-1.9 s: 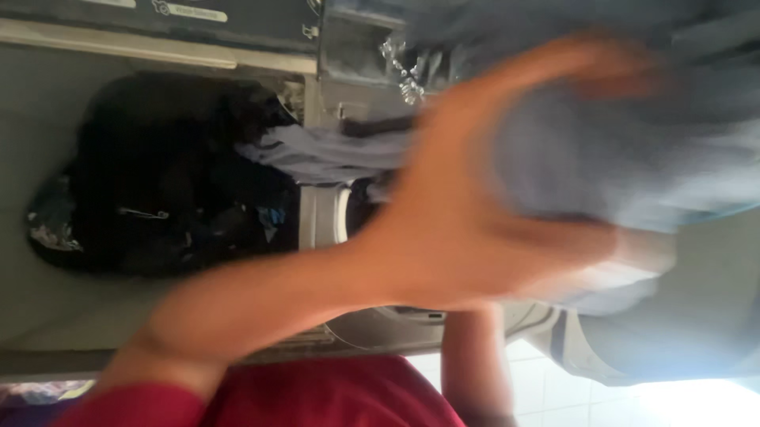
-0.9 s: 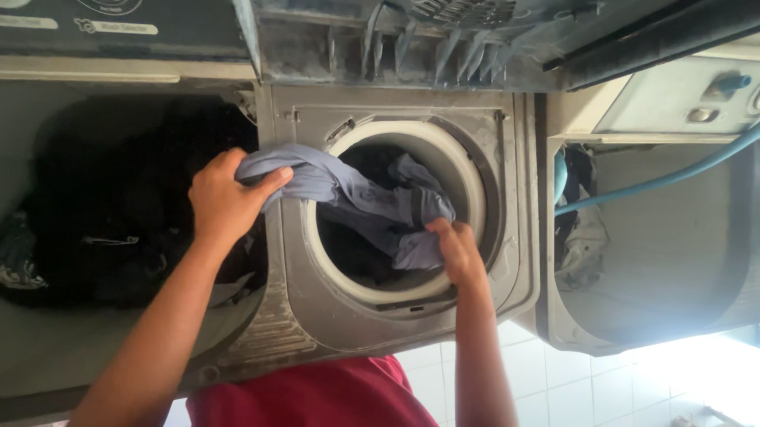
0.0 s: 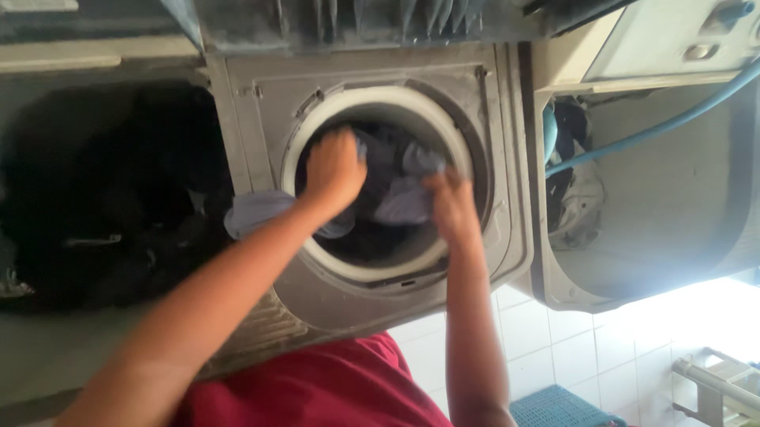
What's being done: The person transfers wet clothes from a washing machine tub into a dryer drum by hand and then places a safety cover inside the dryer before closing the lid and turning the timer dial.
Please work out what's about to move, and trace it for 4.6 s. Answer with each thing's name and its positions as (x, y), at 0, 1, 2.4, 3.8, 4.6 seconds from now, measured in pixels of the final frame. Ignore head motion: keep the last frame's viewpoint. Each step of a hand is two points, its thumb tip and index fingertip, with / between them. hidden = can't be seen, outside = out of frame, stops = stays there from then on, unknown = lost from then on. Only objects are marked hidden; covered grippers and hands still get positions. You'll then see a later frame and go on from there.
dark garment with patterned patch: (12, 279) (12, 279) (156, 271) (352, 196) hidden
left hand: (359, 155)/(348, 147) (327, 219)/(318, 192) (178, 238)/(182, 248) (128, 183)/(139, 176) (167, 250)/(98, 226)
right hand: (434, 188)/(426, 188) (421, 234)/(427, 217) (174, 219)/(163, 206) (417, 236)/(428, 193) (154, 203)/(116, 161)

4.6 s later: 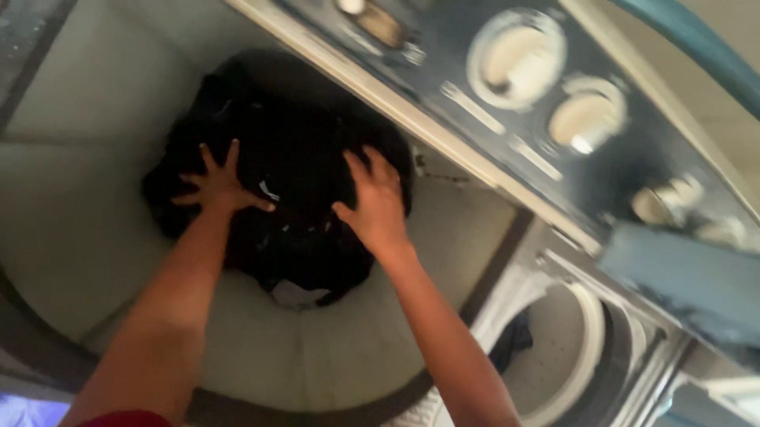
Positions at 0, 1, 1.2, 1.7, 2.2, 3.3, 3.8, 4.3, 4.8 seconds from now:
long bunch of black clothes: (297, 202) (293, 308) (359, 410) outside (445, 280) (392, 244) (498, 298) outside (568, 396)
left hand: (273, 211)/(233, 140) (290, 318)/(285, 273) outside/(358, 372) outside (587, 405)/(579, 329) (300, 232)/(289, 190) (370, 284)/(362, 250) outside (609, 356)/(611, 319)
right hand: (338, 205)/(348, 153) (335, 304)/(341, 289) (418, 356)/(424, 338) outside (521, 356)/(498, 331) (353, 248)/(372, 208) (520, 364)/(551, 283) outside (608, 414)/(600, 410)

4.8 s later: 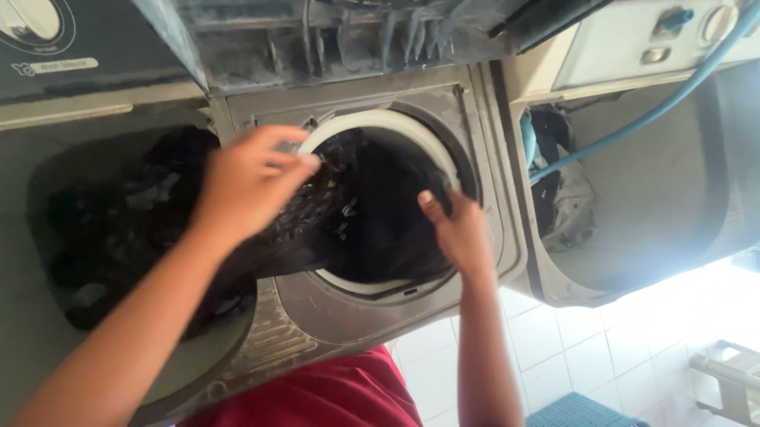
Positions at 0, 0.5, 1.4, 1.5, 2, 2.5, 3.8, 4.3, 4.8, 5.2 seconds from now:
long bunch of black clothes: (362, 213) (300, 229) (202, 231) (220, 222) (336, 179) (334, 189) (367, 198) (372, 196) (359, 203) (352, 201)
left hand: (309, 168)/(301, 142) (193, 195)/(173, 207) (169, 257)/(144, 264) (211, 245)/(180, 251) (446, 193)/(421, 144) (190, 167)/(199, 180) (365, 193)/(354, 146) (343, 264)/(380, 194) (332, 213)/(356, 158) (313, 182)/(306, 168)
right hand: (429, 194)/(455, 193) (422, 202)/(446, 180) (218, 287)/(230, 203) (268, 270)/(283, 205) (415, 231)/(431, 215) (426, 209)/(450, 176) (417, 205)/(420, 186) (382, 247)/(404, 185) (347, 208)/(374, 147) (340, 200)/(369, 132)

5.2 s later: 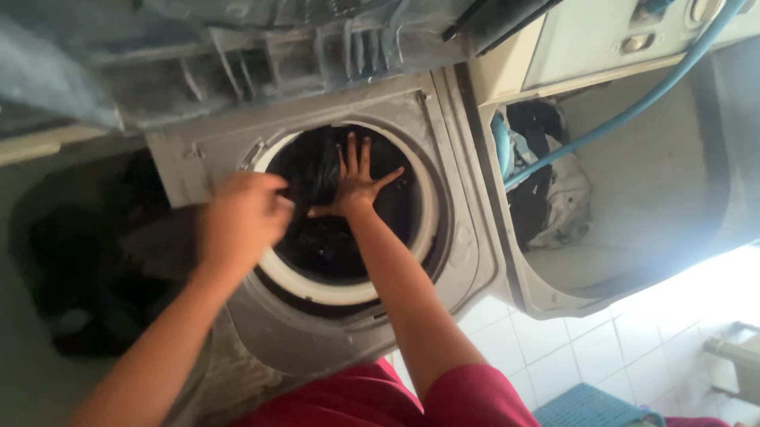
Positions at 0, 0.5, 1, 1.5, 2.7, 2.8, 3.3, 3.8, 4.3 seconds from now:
long bunch of black clothes: (332, 213) (289, 229) (310, 220) (310, 220) (310, 220) hidden hidden hidden hidden
dark grey trousers: hidden hidden hidden (175, 306) (196, 254) (258, 183) (347, 207) (311, 208) (314, 212)
left hand: (275, 208)/(266, 193) (205, 248)/(178, 249) (156, 293)/(134, 284) (189, 296)/(129, 272) (23, 423)/(61, 346) (92, 409)/(142, 296) (245, 199)/(240, 189) (167, 209)/(189, 213) (231, 269)/(203, 192)
right hand: (314, 218)/(341, 144) (359, 223)/(373, 195) (304, 282)/(305, 265) (142, 277)/(125, 268) outside/(221, 245) (267, 393)/(335, 221) (376, 252)/(408, 227) (338, 212)/(405, 191) (401, 215)/(437, 221)

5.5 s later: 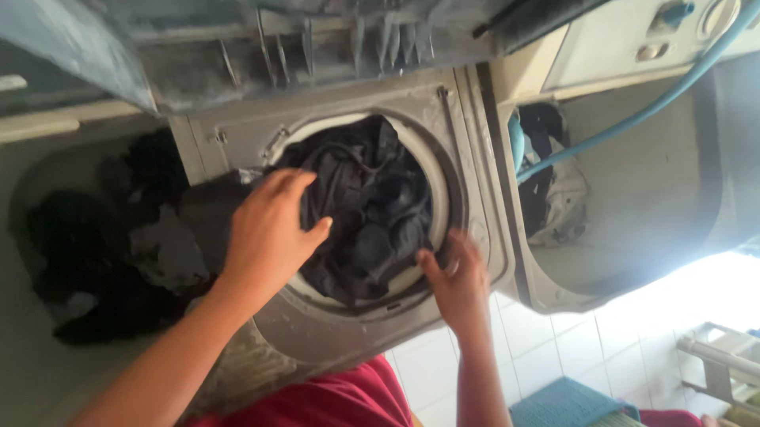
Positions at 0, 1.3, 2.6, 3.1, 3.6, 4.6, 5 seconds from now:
dark grey trousers: (350, 213) (336, 199) (326, 182) (329, 197) (335, 177) (365, 198) (350, 191)
left hand: (326, 219)/(309, 179) (347, 203)/(346, 165) (361, 245)/(356, 210) (179, 162)/(198, 171) (355, 241)/(371, 199) (326, 202)/(355, 179) (347, 269)/(360, 213)
right hand: (421, 250)/(454, 229) (369, 247)/(375, 157) (366, 254)/(362, 181) (367, 255)/(363, 181) (361, 215)/(369, 176) (393, 185)/(398, 173) (398, 229)/(431, 188)

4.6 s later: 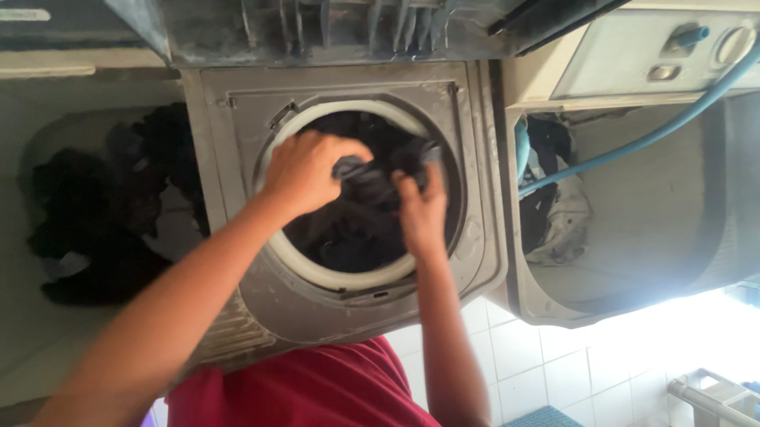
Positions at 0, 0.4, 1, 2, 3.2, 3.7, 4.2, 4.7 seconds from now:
dark grey trousers: (368, 190) (355, 181) (355, 188) (283, 187) (283, 187) (283, 187) (283, 187) hidden
bundle of black and dark green clothes: hidden hidden hidden (127, 229) (219, 242) (196, 254) (67, 257) (345, 188)
left hand: (329, 188)/(360, 169) (342, 257)/(361, 204) (321, 245)/(350, 158) (46, 234)/outside (192, 273)/(154, 252) (186, 285)/(188, 279) (70, 330)/(83, 315) (138, 352)/(180, 316)
right hand: (397, 180)/(404, 170) (398, 225)/(435, 188) (365, 240)/(383, 147) (310, 203)/(326, 145) (256, 217)/(280, 175) (231, 262)/(229, 236) (125, 276)/(140, 205) (474, 278)/(545, 186)

